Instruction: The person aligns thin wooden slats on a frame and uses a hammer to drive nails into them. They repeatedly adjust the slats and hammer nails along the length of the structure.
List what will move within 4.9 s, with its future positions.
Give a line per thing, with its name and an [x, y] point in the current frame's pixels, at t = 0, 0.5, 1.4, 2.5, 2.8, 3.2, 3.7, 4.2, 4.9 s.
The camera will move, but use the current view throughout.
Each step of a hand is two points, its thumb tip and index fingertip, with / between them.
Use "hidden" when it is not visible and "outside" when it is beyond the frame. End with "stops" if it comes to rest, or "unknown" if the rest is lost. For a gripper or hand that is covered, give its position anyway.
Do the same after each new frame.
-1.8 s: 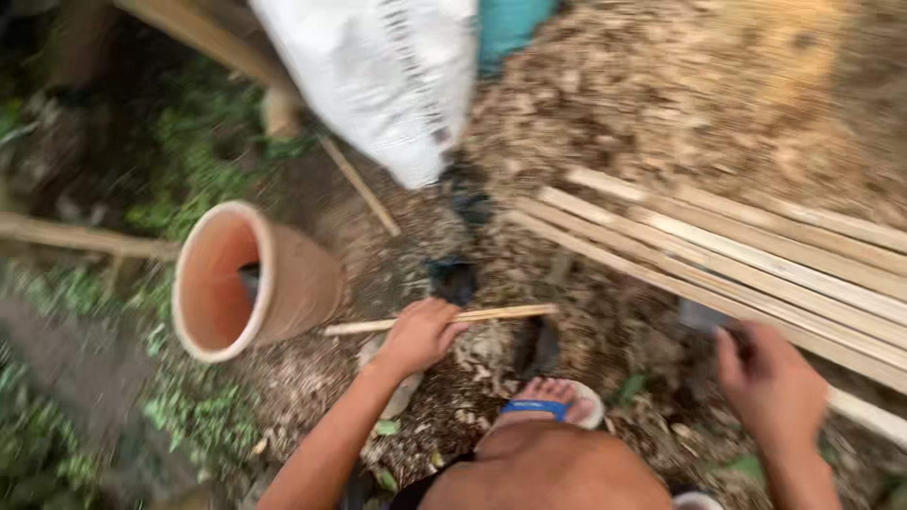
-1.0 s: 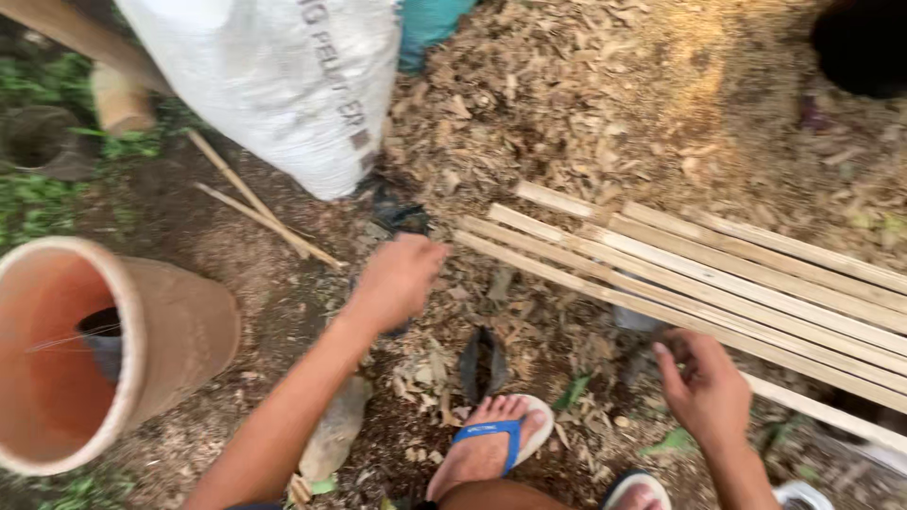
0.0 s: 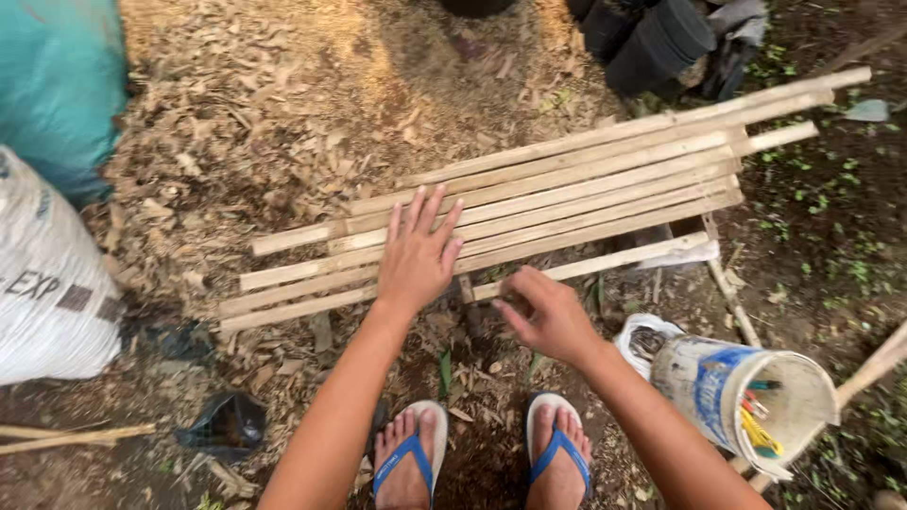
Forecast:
hammer: [472, 317] [472, 317] [497, 318] [505, 324] [496, 323] [504, 326] [523, 259] [529, 279] [509, 307]
left hand: [461, 242]/[461, 204] [467, 236]/[467, 198] [469, 216]/[430, 165] stops
right hand: [497, 309]/[508, 299] [480, 285]/[481, 279] [508, 328]/[514, 313] [500, 331]/[512, 319] [496, 328]/[507, 314] [511, 334]/[517, 317] [531, 259]/[531, 262] [535, 285]/[534, 280] [527, 312]/[492, 304]

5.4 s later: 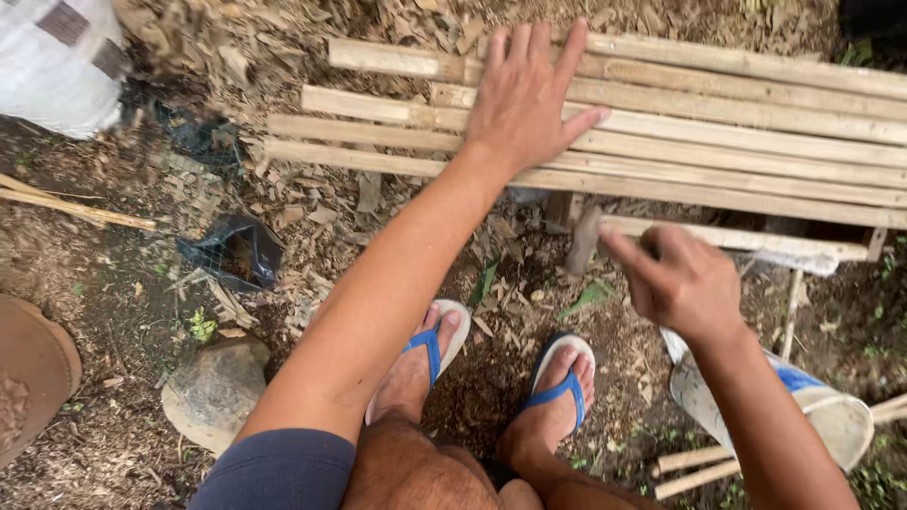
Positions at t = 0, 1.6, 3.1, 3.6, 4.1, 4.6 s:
hammer: [604, 245] [613, 208] [578, 257] [571, 272] [633, 275] [558, 272]
left hand: [607, 113]/[576, 16] [608, 104]/[578, 10] [607, 103]/[579, 13] [612, 102]/[586, 4] [610, 107]/[583, 7] [588, 113]/[569, 13]
right hand: [630, 248]/[591, 233] [626, 214]/[623, 183] [603, 263]/[563, 253] [613, 260]/[574, 244] [641, 279]/[615, 258] [566, 231]/[586, 234]

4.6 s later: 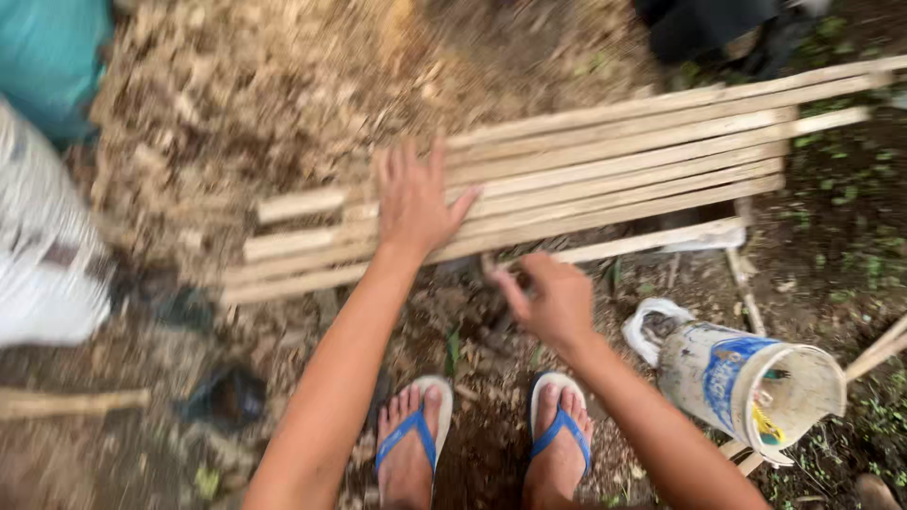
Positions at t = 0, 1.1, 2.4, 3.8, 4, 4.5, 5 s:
left hand: [479, 189]/[435, 128] [500, 203]/[480, 145] [515, 198]/[493, 140] [517, 197]/[493, 139] [514, 199]/[490, 140] [490, 201]/[471, 145] [469, 198]/[450, 146]
right hand: [498, 284]/[517, 281] [488, 254]/[495, 253] [503, 253]/[508, 251] [514, 250]/[520, 254] [502, 257]/[517, 263] [517, 288]/[520, 288] [840, 429]/[844, 426]

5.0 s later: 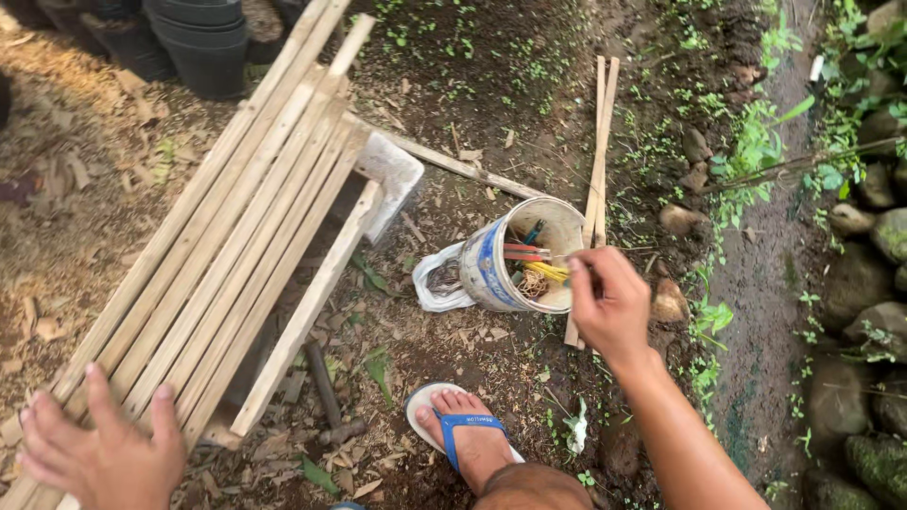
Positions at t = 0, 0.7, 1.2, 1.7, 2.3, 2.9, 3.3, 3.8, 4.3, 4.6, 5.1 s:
long bamboo slat: [594, 201] [594, 201] [604, 189] [715, 157] [606, 202] [591, 194] stops
long bamboo slat: [601, 210] [601, 210] [601, 210] [601, 210] [601, 210] [572, 244] [657, 190] [236, 167] [309, 339] [324, 328] [272, 351]
left hand: [161, 392]/[93, 373] [208, 387]/[129, 362] [200, 392]/[123, 356] [208, 389]/[133, 363] [211, 379]/[134, 355] [211, 379]/[134, 362] [216, 379]/[140, 360] [142, 439]/[101, 422] outside [252, 496]/[255, 471] [243, 438]/[255, 430]
right hand: [570, 262]/[572, 256] [579, 262]/[601, 261] [594, 250]/[601, 259] [692, 245]/[684, 251] [588, 300]/[604, 301] [560, 318]/[569, 308] [638, 286]/[619, 287] [542, 232]/[523, 227] [424, 252]/[401, 234] [407, 228]/[383, 215] [411, 136]/[418, 133]

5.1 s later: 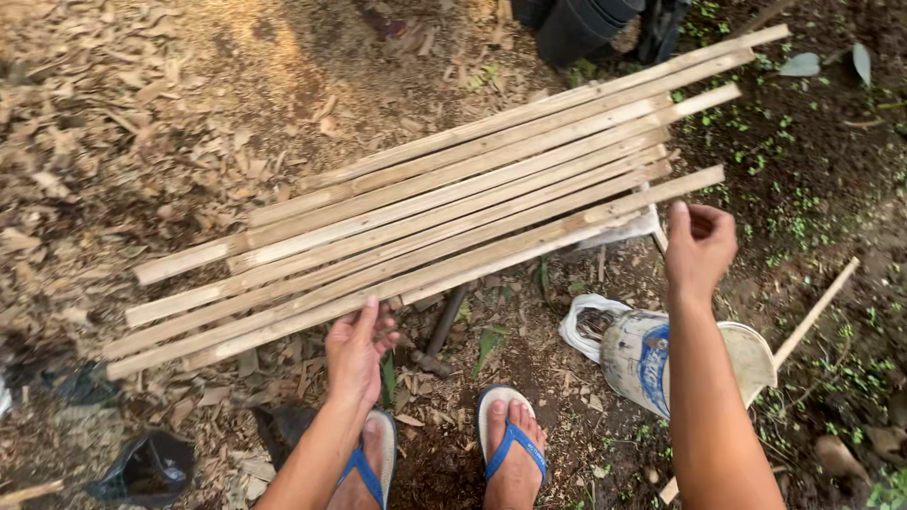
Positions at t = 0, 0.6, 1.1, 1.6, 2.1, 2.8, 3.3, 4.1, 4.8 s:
long bamboo slat: [468, 265] [442, 276] [472, 267] [464, 269] [486, 291] [291, 108] [461, 304] [404, 300] [378, 308]
left hand: [371, 303]/[379, 305] [372, 299]/[377, 314] [381, 298]/[386, 311] [381, 299]/[388, 312] [374, 320]/[384, 317] [287, 156]/[309, 161] [474, 302]/[472, 283] [456, 296]/[455, 265] [346, 321]/[357, 327]
right hand: [680, 199]/[684, 201] [650, 198]/[656, 208] [654, 195]/[665, 206] [653, 196]/[662, 205] [687, 234]/[691, 238] [537, 242]/[531, 214] [689, 204]/[697, 177] [632, 206]/[638, 198] [642, 205]/[645, 198]

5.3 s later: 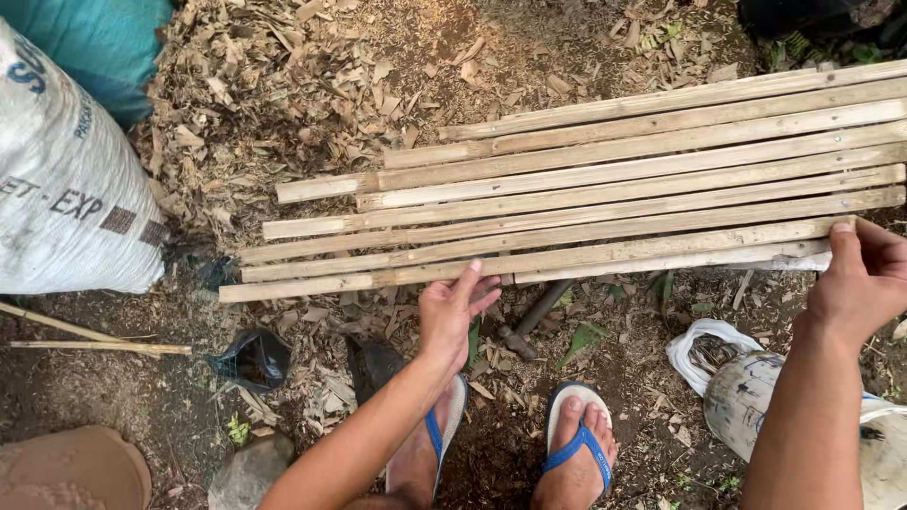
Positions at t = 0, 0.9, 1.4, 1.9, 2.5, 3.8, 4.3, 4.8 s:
long bamboo slat: [531, 262] [539, 259] [513, 262] [513, 263] [476, 267] [521, 264] [537, 261] [536, 260]
left hand: [475, 268]/[482, 272] [485, 263]/[487, 273] [484, 263]/[485, 274] [484, 269]/[484, 266] [476, 271]/[477, 267] [499, 268]/[502, 264] [461, 263]/[470, 267] [461, 263]/[473, 269]

